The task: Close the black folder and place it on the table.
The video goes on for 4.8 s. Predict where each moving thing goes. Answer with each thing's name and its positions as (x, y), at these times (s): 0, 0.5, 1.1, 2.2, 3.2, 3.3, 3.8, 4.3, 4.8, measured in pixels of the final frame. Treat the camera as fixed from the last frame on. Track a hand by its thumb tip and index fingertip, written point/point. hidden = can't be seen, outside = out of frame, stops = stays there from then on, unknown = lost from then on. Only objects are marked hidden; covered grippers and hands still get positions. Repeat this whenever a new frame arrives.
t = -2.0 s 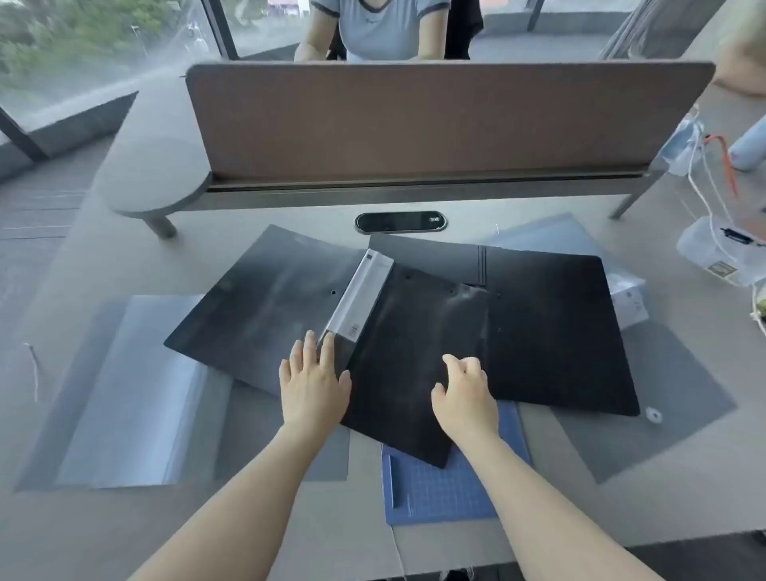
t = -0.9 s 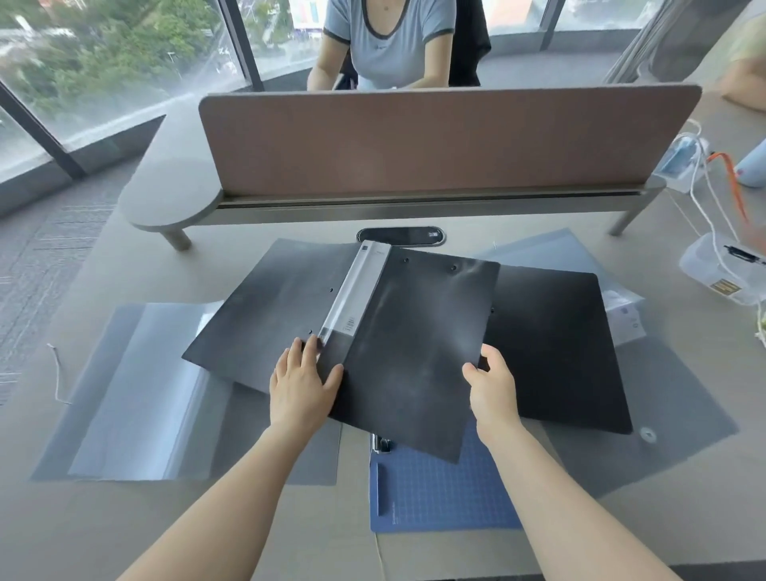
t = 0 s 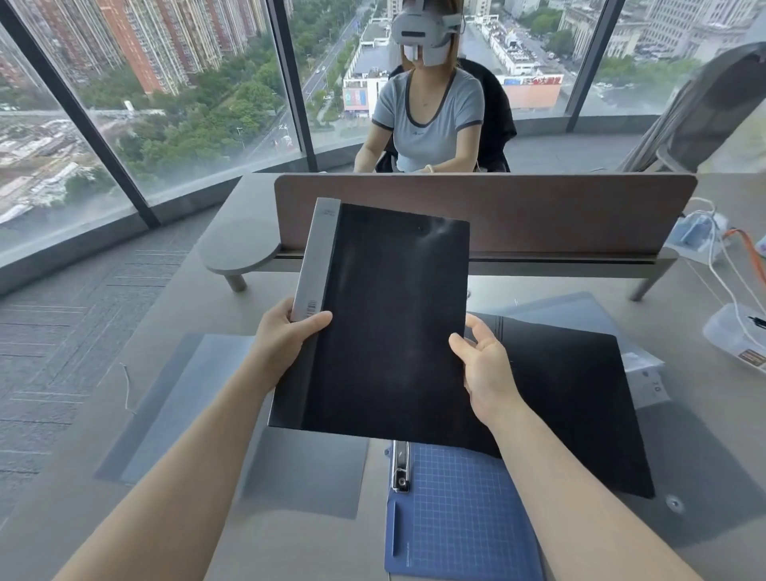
black folder with gray spine: (377, 323) (378, 365) (372, 417) (346, 428) (323, 425) stops
black folder with spine cutout: (563, 395) (563, 395) (563, 395) (563, 395) (563, 395) (563, 395) (550, 376) (557, 371) (609, 343)
left hand: (330, 316)/(326, 309) (333, 362)/(332, 356) (332, 407)/(327, 401) (307, 405)/(290, 383) (510, 412)/(486, 375) (519, 411)/(491, 375) (522, 415)/(494, 383) (514, 408)/(481, 378) (521, 366)/(480, 341)
right hand: (452, 340)/(444, 318) (446, 366)/(441, 358) (435, 424)/(430, 403) (412, 420)/(415, 403) (601, 419)/(627, 395) (612, 418)/(639, 394) (629, 421)/(624, 412) (645, 415)/(635, 406) (668, 372)/(664, 359)

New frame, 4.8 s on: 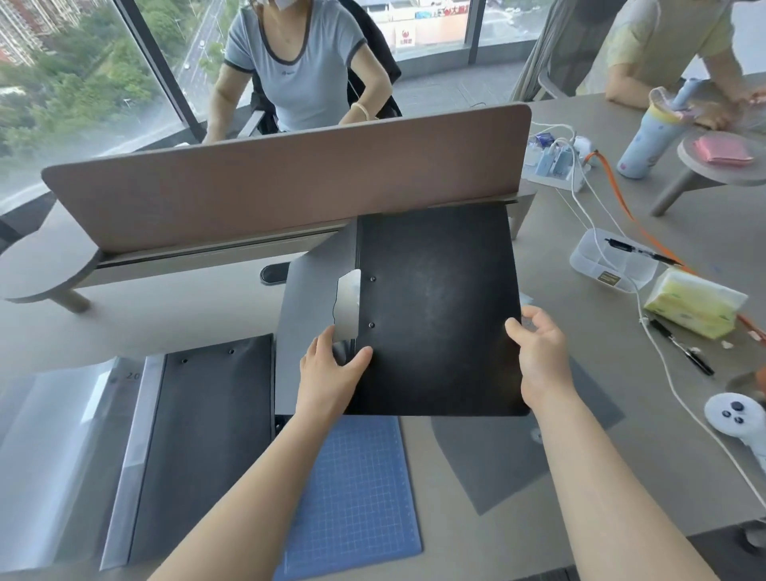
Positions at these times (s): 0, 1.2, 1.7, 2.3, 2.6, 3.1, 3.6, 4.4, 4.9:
black folder with spine cutout: (413, 317) (323, 336) (252, 394) (213, 439) (215, 440) (202, 441) (201, 441) (281, 422) (338, 451)
left hand: (367, 346)/(332, 324) (270, 375)/(273, 356) (195, 424)/(202, 411) (147, 459)/(151, 462) (145, 462)/(143, 473) (131, 467)/(127, 462) (131, 450)/(129, 473) (212, 416)/(211, 441) (274, 448)/(264, 473)
right hand: (506, 322)/(501, 309) (394, 331)/(385, 328) (319, 394)/(311, 380) (282, 435)/(280, 428) (282, 430)/(287, 421) (267, 430)/(277, 410) (265, 426)/(279, 408) (348, 404)/(347, 394) (404, 439)/(403, 432)

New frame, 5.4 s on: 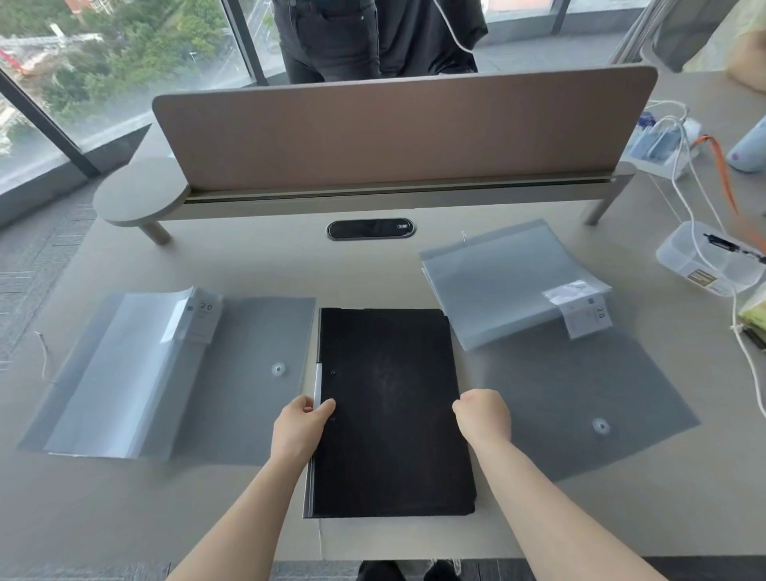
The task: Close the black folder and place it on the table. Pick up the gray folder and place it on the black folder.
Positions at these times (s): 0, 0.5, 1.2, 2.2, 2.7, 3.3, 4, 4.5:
black folder with spine cutout: (389, 410) (372, 396) (371, 400) (366, 386) stops
translucent gray folder with string clasp: (551, 341) (551, 341) (551, 341) (551, 341) (551, 341) (551, 341) (548, 332) (564, 314)
left hand: (330, 402)/(321, 417) (315, 386)/(305, 397) (315, 389)/(303, 403) (324, 338)/(318, 325) (451, 341)/(440, 319) (489, 336)/(468, 311) (488, 343)/(469, 324) (557, 302)/(534, 263)
right hand: (468, 421)/(477, 411) (445, 402)/(439, 400) (439, 394)/(443, 387) (468, 382)/(458, 383) (562, 360)/(568, 338) (620, 325)/(631, 303) (632, 290)/(628, 294) (644, 241)/(648, 249)

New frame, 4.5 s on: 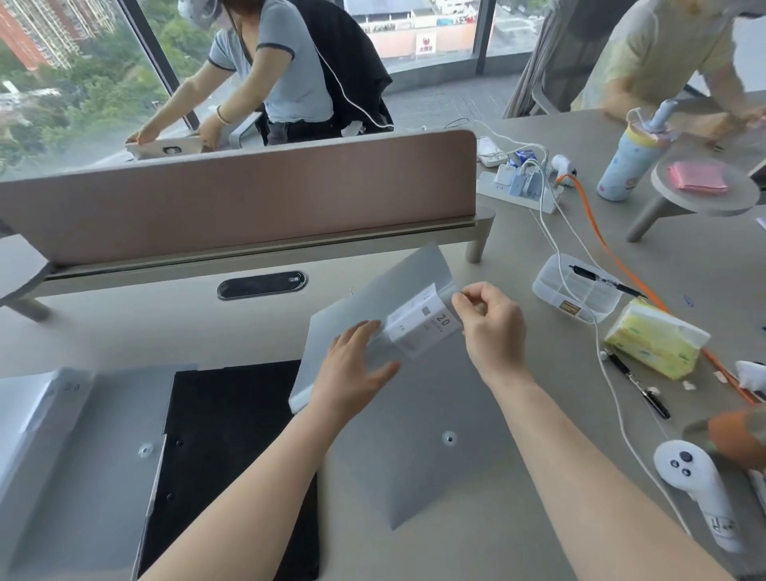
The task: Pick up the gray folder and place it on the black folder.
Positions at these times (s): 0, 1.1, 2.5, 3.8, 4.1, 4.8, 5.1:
translucent gray folder with string clasp: (401, 371) (350, 349) (334, 458) stops
left hand: (396, 360)/(378, 320) (295, 322)/(296, 315) (285, 433)/(268, 397) (350, 471)/(355, 416) stops
right hand: (458, 296)/(457, 305) (433, 316)/(420, 312) (413, 463)/(419, 474) (369, 430)/(370, 440) (390, 457)/(391, 469) (381, 410)/(382, 419) (383, 409)/(392, 409)

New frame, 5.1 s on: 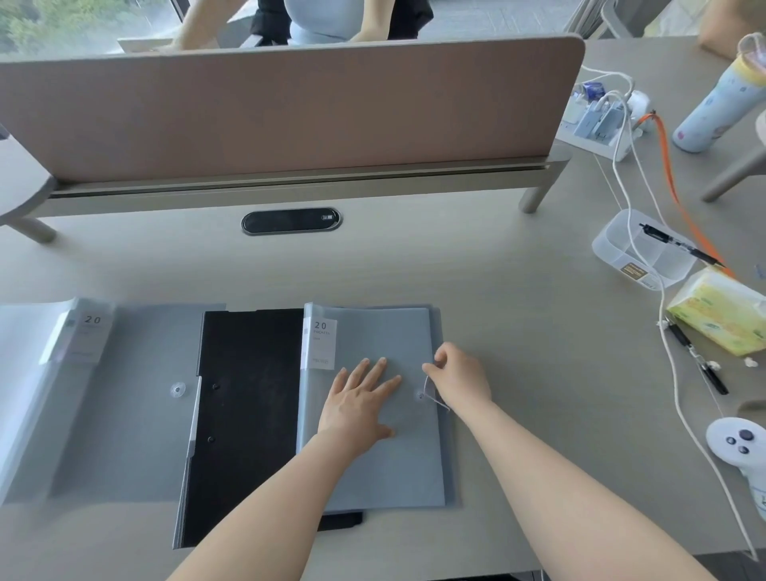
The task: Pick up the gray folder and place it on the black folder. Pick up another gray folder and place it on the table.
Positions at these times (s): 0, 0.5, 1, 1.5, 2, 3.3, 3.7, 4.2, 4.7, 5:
translucent gray folder with string clasp: (373, 407) (373, 410) (370, 412) (308, 425) (275, 427) (299, 419) (302, 418) (295, 411) stops
left hand: (392, 424)/(398, 369) (316, 389)/(297, 359) (319, 374)/(310, 392) (241, 383)/(234, 389) (207, 392)/(202, 401) (230, 376)/(224, 368) (232, 376)/(226, 370) (178, 422)/(184, 413) (135, 433)/(117, 390) (124, 440)/(118, 391)
right hand: (429, 365)/(438, 365) (465, 387)/(463, 397) (452, 390)/(447, 398) (392, 396)/(398, 395) (360, 394)/(358, 396) (377, 404)/(376, 388) (380, 407)/(377, 400) (290, 384)/(279, 377) (155, 411)/(181, 376) (156, 405)/(199, 376)

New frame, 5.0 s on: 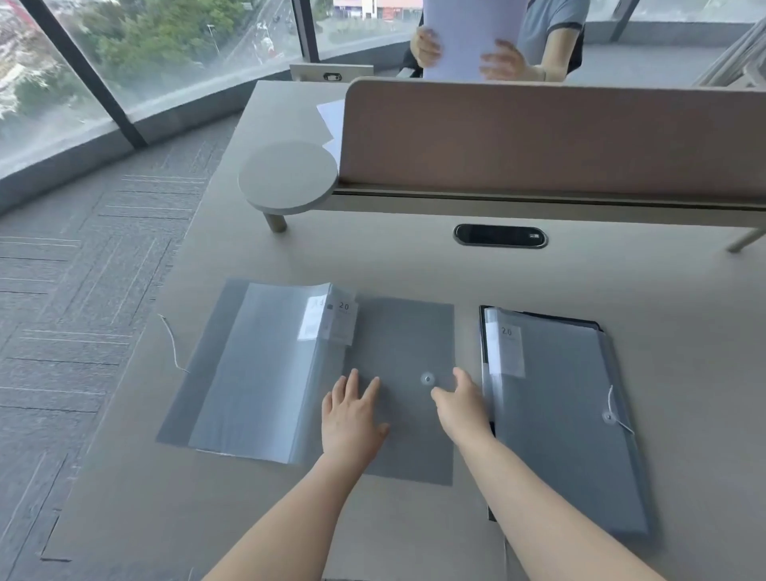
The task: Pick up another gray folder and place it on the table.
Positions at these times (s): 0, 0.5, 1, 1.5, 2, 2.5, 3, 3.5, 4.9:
translucent gray folder with string clasp: (317, 381) (312, 381) (316, 380) (349, 345) (332, 309) (328, 321) (331, 374) (325, 394) (325, 396)
left hand: (386, 421)/(374, 373) (385, 417)/(374, 375) (368, 394)/(351, 361) (298, 336)/(267, 325) (269, 311)/(258, 297) (262, 311)/(266, 295) (279, 359)/(283, 351) (274, 383)/(274, 379) (340, 409)/(335, 362)
right hand: (438, 391)/(455, 369) (449, 393)/(454, 387) (444, 382)/(431, 378) (447, 332)/(434, 326) (421, 309)/(413, 300) (402, 313)/(394, 292) (396, 356)/(400, 330) (413, 410)/(397, 409) (353, 364)/(353, 378)

